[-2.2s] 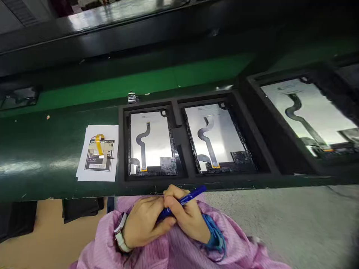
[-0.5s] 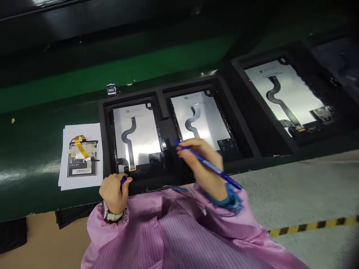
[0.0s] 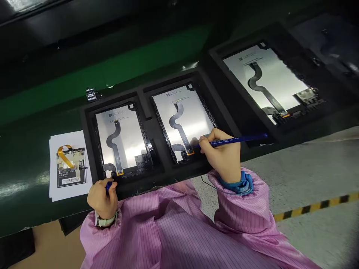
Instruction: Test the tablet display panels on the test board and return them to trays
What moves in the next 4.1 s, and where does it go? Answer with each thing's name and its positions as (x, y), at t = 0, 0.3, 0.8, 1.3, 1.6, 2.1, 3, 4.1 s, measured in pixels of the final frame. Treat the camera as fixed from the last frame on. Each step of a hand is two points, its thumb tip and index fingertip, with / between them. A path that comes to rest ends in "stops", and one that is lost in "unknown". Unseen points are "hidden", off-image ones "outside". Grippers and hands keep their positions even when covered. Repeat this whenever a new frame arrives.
blue marker pen: (231, 140) (240, 144) (174, 188) (147, 218) (75, 169) (81, 167) stops
blue pen cap: (108, 186) (108, 187) (145, 207) (130, 230) (85, 185) (90, 176) stops
orange test board flex cable: (64, 155) (64, 155) (64, 155) (64, 155) (64, 155) (64, 155) (71, 148) (88, 161)
left hand: (115, 181)/(113, 180) (113, 186)/(111, 181) (143, 215)/(153, 206) (132, 240)/(128, 214) (81, 195)/(79, 182) (64, 167)/(75, 151) (75, 150)/(85, 144) (98, 156)/(96, 162)
right hand: (200, 138)/(210, 150) (205, 137)/(215, 149) (143, 198)/(159, 203) (130, 216)/(105, 208) (112, 213)/(100, 182) (124, 145)/(130, 136) (94, 159)/(106, 159) (99, 157)/(105, 160)

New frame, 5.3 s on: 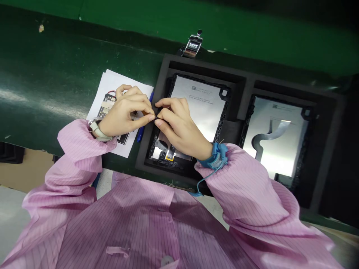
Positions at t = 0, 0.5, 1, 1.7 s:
left hand: (159, 117)/(149, 121) (108, 124)/(117, 120) (122, 141)/(127, 128) (159, 159)/(161, 141)
right hand: (156, 122)/(158, 127) (204, 142)/(210, 121) (203, 154)/(214, 143) (203, 150)/(211, 138)

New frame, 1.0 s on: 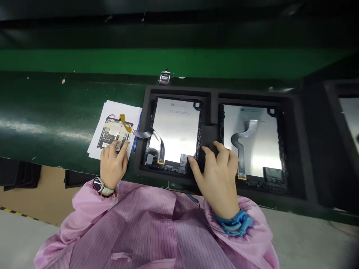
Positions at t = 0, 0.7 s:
left hand: (124, 153)/(128, 142) (154, 164)/(154, 149)

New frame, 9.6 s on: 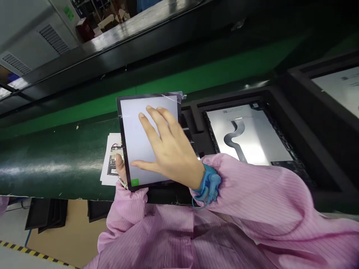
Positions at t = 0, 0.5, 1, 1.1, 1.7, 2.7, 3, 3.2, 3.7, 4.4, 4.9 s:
tablet display panel: (153, 140) (147, 144) (156, 151) (159, 148) (166, 144) (173, 151) (170, 151) (170, 151) (170, 151) (169, 145) (142, 114)
clear protective film: (155, 137) (147, 144) hidden hidden hidden hidden hidden hidden hidden hidden hidden
orange test board flex cable: (125, 140) (125, 140) (125, 140) (125, 140) (125, 140) (133, 149) (136, 153) (137, 154) (124, 130) stops
left hand: (116, 152)/(138, 135) (123, 147)/(131, 142) (161, 147)/(163, 129) (142, 154)/(148, 140) (129, 177)/(134, 165) (134, 153)/(133, 161) (136, 154)/(136, 161) (137, 154)/(139, 160) (113, 148)/(101, 139) (153, 157)/(141, 140) unknown
right hand: (129, 164)/(131, 116) (165, 125)/(155, 117) (144, 113)/(148, 95) (148, 114)/(151, 97) (156, 113)/(159, 95) (165, 130)/(162, 125) (142, 156)/(143, 161) (141, 156)/(144, 160) (154, 130)/(155, 136) (176, 103)/(172, 106) (193, 96)/(192, 85)

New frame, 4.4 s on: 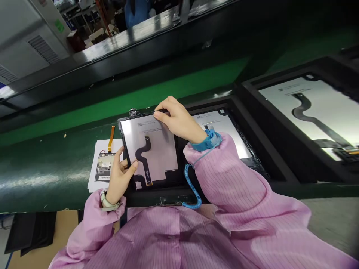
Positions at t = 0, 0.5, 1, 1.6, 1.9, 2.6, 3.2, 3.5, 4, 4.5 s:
blue marker pen: (112, 171) (112, 171) (112, 171) (112, 171) (112, 171) (112, 171) (112, 171) (112, 171) (112, 171) (120, 163)
tablet display panel: (150, 150) (111, 137) (67, 122) stops
tablet display panel: (157, 159) (157, 159) (157, 159) (153, 153) (141, 151) (147, 154) (155, 154) stops
right hand: (155, 113)/(152, 115) (169, 106)/(168, 97) (162, 124)/(159, 122) (163, 156)/(168, 140) (149, 172)/(148, 134) (164, 159)/(164, 143) (159, 109)/(162, 109) (157, 112)/(160, 114) (158, 114)/(161, 117) (159, 118)/(159, 113)

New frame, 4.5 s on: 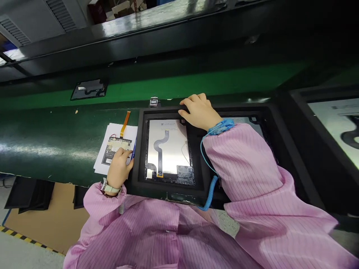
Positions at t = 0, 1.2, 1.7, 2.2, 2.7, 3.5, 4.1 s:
blue marker pen: (134, 149) hidden (191, 173) (203, 172) (183, 181) (133, 148) (133, 148)
blue pen cap: (132, 158) (151, 207) (151, 173) (154, 176) (158, 185) (142, 171) (132, 163)
left hand: (131, 157)/(134, 153) (156, 202)/(163, 209) (151, 173)/(157, 170) (154, 175)/(160, 173) (157, 187)/(164, 176) (131, 154)/(132, 149) (124, 125)/(123, 125)

